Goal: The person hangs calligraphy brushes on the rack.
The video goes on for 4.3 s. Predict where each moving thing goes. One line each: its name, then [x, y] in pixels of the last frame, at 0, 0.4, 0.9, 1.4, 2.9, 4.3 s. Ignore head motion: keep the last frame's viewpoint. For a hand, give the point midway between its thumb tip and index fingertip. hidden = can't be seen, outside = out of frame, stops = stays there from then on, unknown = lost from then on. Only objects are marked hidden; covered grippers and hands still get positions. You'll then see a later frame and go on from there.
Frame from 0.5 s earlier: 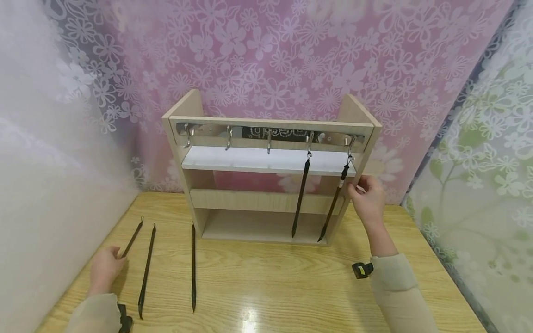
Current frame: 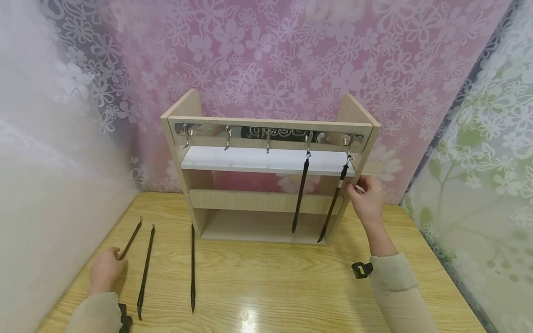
dark brown calligraphy brush: [122, 254] [123, 254] [125, 254] [128, 239] [203, 208] [260, 206]
left hand: [128, 254] [129, 254] [129, 254] [135, 235] [210, 211] [267, 207]

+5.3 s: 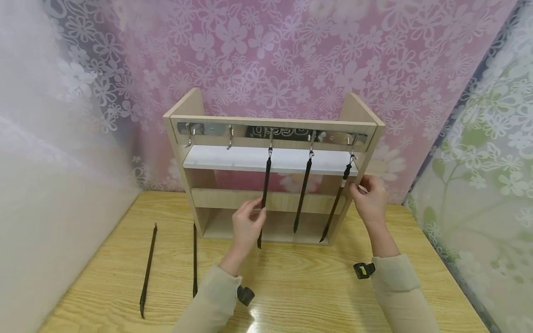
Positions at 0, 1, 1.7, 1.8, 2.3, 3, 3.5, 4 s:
left hand: [270, 204] [273, 199] [258, 206] [252, 208] [220, 220] [171, 236] [148, 249] [149, 257]

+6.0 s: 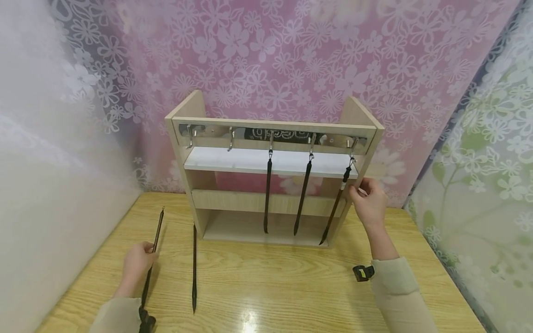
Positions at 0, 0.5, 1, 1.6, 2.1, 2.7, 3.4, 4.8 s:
dark brown calligraphy brush: [152, 256] [158, 240] [168, 223] [193, 214] [213, 208] [221, 206] stops
left hand: [161, 250] [164, 232] [175, 221] [200, 215] [220, 209] [228, 207] stops

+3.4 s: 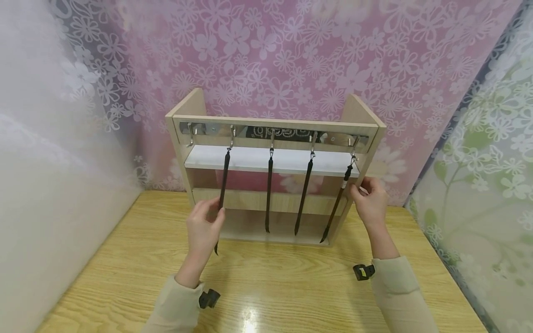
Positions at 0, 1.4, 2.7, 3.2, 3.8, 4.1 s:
dark brown calligraphy brush: [222, 203] [224, 204] [233, 193] stops
left hand: [228, 204] [231, 203] [239, 198] stops

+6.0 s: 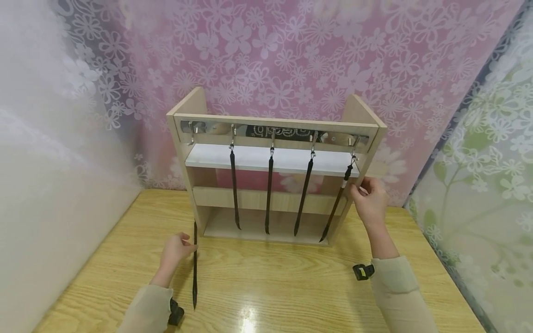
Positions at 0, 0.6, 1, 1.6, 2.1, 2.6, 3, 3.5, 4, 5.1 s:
dark brown calligraphy brush: [195, 265] [195, 265] [195, 265] [189, 260] [182, 244] [176, 224] [172, 209] [187, 200] [190, 197] [191, 198]
left hand: [200, 242] [202, 253] [201, 253] [195, 247] [189, 232] [182, 217] [179, 208] [194, 200] [197, 196] [197, 195]

